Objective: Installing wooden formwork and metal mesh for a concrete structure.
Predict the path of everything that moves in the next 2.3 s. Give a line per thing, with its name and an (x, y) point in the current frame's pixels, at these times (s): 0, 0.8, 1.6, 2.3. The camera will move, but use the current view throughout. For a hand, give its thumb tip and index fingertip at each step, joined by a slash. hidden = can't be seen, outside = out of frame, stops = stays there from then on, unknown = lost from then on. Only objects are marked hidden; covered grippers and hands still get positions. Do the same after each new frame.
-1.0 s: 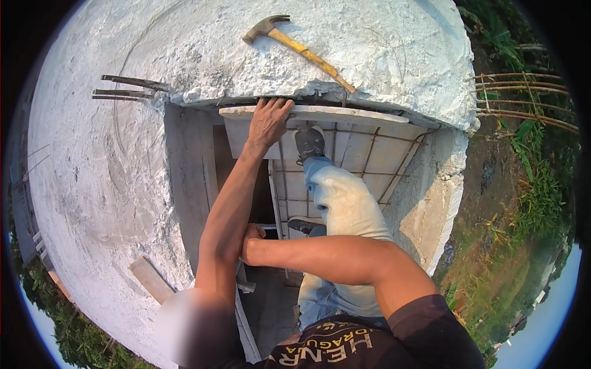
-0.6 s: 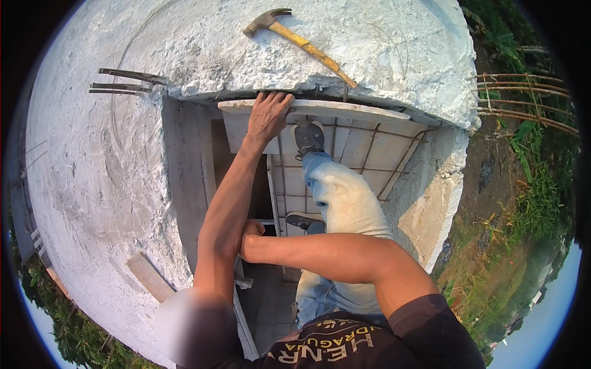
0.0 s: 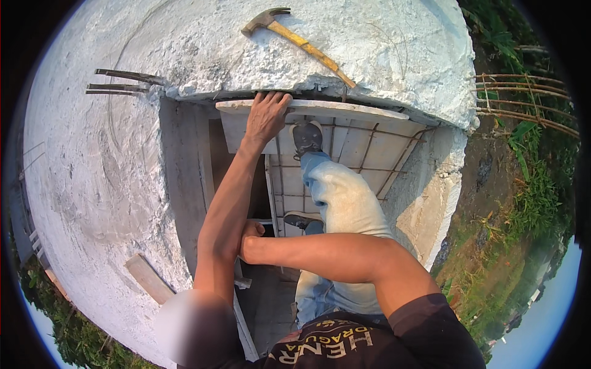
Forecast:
pale wooden formwork board: (312, 114) (298, 119) (322, 113) (318, 112)
left hand: (292, 109)/(287, 100) (275, 119)/(271, 107) (296, 112)/(296, 100) (300, 109)/(300, 99)
right hand: (259, 246)/(252, 242) (247, 259)/(242, 253) (258, 254)/(254, 247) (262, 246)/(255, 241)

